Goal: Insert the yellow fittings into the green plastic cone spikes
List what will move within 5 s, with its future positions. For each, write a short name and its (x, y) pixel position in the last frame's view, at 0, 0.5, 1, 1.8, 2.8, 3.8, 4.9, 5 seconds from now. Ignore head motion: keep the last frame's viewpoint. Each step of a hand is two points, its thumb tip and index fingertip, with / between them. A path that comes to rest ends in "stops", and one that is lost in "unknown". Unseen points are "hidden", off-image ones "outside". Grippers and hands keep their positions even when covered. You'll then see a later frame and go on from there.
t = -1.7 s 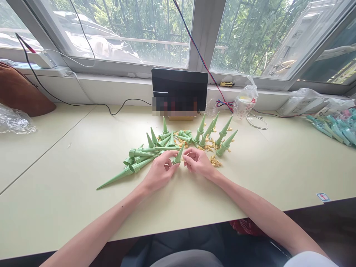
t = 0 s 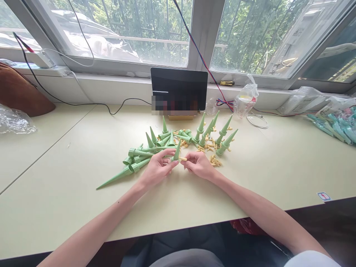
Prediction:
green plastic cone spike: (177, 152) (177, 151) (175, 153) (175, 160) (175, 164) (178, 162) (176, 167) (176, 167)
left hand: (180, 162)/(179, 153) (180, 160)/(178, 152) (167, 149)/(178, 151) (178, 154)/(179, 153) (178, 158)/(178, 152) stops
right hand: (180, 162)/(185, 166) (180, 160)/(185, 165) (184, 157)/(184, 162) (186, 158)/(183, 163) (179, 163)/(185, 167) (183, 159)/(182, 166) stops

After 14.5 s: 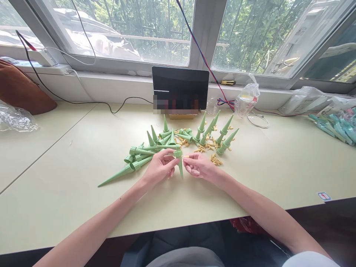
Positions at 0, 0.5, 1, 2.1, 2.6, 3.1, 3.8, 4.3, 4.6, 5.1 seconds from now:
left hand: (182, 161)/(180, 155) (181, 161)/(176, 158) (179, 158)/(173, 161) (180, 162)/(177, 159) (181, 160)/(181, 153) (181, 161)/(180, 154) (180, 162)/(176, 160) (180, 160)/(176, 157) (180, 161)/(177, 158) (180, 162)/(180, 156)
right hand: (183, 159)/(186, 167) (181, 164)/(186, 171) (183, 162)/(188, 168) (180, 166)/(184, 171) (185, 160)/(185, 168) (183, 159)/(185, 167) (181, 165)/(184, 172) (183, 162)/(189, 169) (183, 164)/(191, 170) (181, 165)/(184, 171)

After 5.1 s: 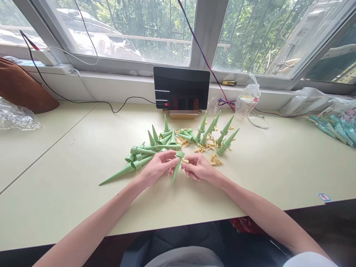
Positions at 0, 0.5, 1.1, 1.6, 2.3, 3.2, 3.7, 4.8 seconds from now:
left hand: (181, 161)/(180, 156) (181, 159)/(182, 148) (182, 160)/(179, 155) (180, 158)/(178, 157) (181, 160)/(182, 153) (181, 161)/(181, 157) (180, 162)/(179, 158) (181, 159)/(184, 154)

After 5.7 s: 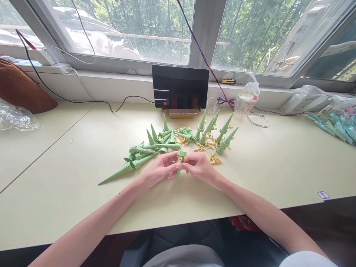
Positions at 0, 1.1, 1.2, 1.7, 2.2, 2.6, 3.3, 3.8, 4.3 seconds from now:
green plastic cone spike: (180, 165) (176, 161) (173, 158) (174, 164) (173, 161) stops
small yellow fitting: (181, 159) (180, 155) (178, 153) (178, 159) (179, 159) (179, 159) (179, 159) (179, 159) hidden
left hand: (183, 166)/(185, 164) (180, 158)/(180, 146) (177, 156)/(176, 143) (178, 162)/(176, 153) (177, 156)/(177, 151) (186, 172)/(173, 179) (184, 172)/(182, 175) (184, 170)/(180, 174) (180, 163)/(179, 166)
right hand: (178, 166)/(185, 172) (178, 166)/(185, 169) (182, 160)/(187, 166) (190, 147)/(192, 156) (189, 148)/(191, 156) (186, 151)/(196, 160) (183, 158)/(176, 155) (184, 157)/(179, 157) (186, 155)/(183, 158)

